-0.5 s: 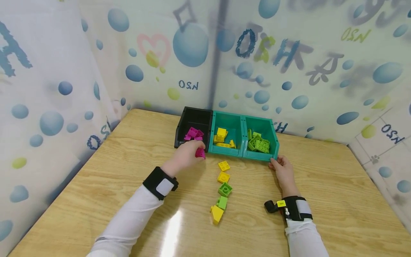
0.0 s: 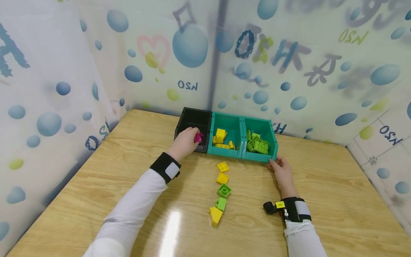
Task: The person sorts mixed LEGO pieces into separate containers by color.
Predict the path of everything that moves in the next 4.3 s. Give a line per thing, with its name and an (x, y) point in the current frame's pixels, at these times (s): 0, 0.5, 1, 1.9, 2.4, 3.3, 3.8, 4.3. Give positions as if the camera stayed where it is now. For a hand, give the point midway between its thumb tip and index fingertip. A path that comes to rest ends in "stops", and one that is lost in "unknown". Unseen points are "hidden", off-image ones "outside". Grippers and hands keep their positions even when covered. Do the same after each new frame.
yellow square brick: (223, 167) (223, 167) (223, 167) (223, 167) (224, 168) (227, 169) (227, 169) (230, 163)
left hand: (195, 138) (194, 136) (192, 132) (227, 169) (227, 175) (224, 171) (223, 170) (227, 164)

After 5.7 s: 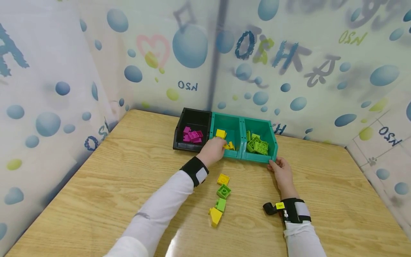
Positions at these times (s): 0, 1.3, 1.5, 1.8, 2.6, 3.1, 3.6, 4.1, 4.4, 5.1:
yellow square brick: (223, 180) (223, 180) (223, 180) (223, 180) (225, 179) (222, 180) (220, 180) (220, 179) (218, 170) (219, 146)
left hand: (222, 146) (233, 165) (233, 172) (228, 177) (223, 183) (220, 181) (218, 182) (218, 182) (218, 172) (219, 147)

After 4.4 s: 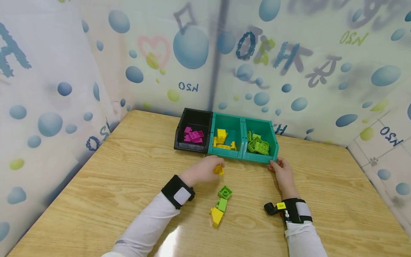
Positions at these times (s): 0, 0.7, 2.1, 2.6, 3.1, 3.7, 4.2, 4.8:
yellow square brick: (219, 170) (220, 146) (228, 146) hidden hidden hidden hidden hidden
left hand: (219, 172) (220, 147) (223, 143) (225, 147) (228, 154) (234, 183) (231, 205) (229, 206)

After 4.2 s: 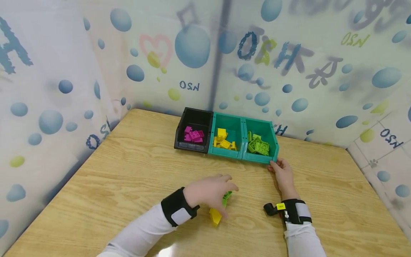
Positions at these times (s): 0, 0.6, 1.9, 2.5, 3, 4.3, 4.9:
green square brick: (227, 195) (227, 199) (232, 177) (238, 151) (243, 136) hidden hidden
left hand: (231, 204) (229, 206) (232, 178) (237, 150) (242, 135) (248, 140) (252, 157)

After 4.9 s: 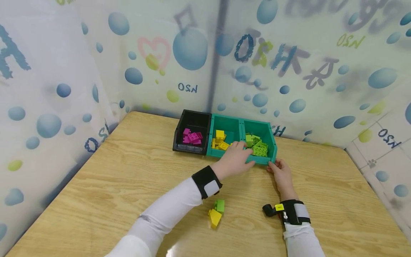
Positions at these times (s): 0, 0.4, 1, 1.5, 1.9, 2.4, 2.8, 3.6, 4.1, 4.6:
yellow sloped brick: (215, 218) (215, 218) (215, 218) (215, 218) (215, 218) (215, 220) (215, 215) (216, 199) (214, 178) (218, 152)
left hand: (250, 158) (244, 185) (236, 197) (227, 212) (221, 225) (217, 222) (218, 217) (217, 201) (215, 181) (216, 154)

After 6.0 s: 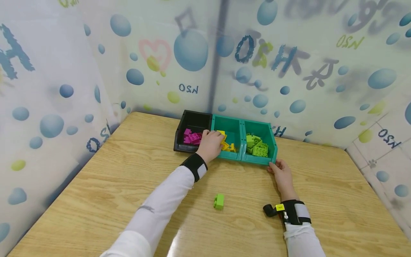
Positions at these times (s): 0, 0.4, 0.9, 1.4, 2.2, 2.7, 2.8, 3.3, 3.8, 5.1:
small lime green brick: (219, 202) (219, 202) (219, 202) (219, 202) (223, 208) (222, 208) (222, 208) (223, 208) (226, 202) (246, 152)
left hand: (220, 141) (224, 142) (223, 149) (232, 173) (223, 211) (219, 210) (219, 209) (219, 208) (223, 201) (245, 151)

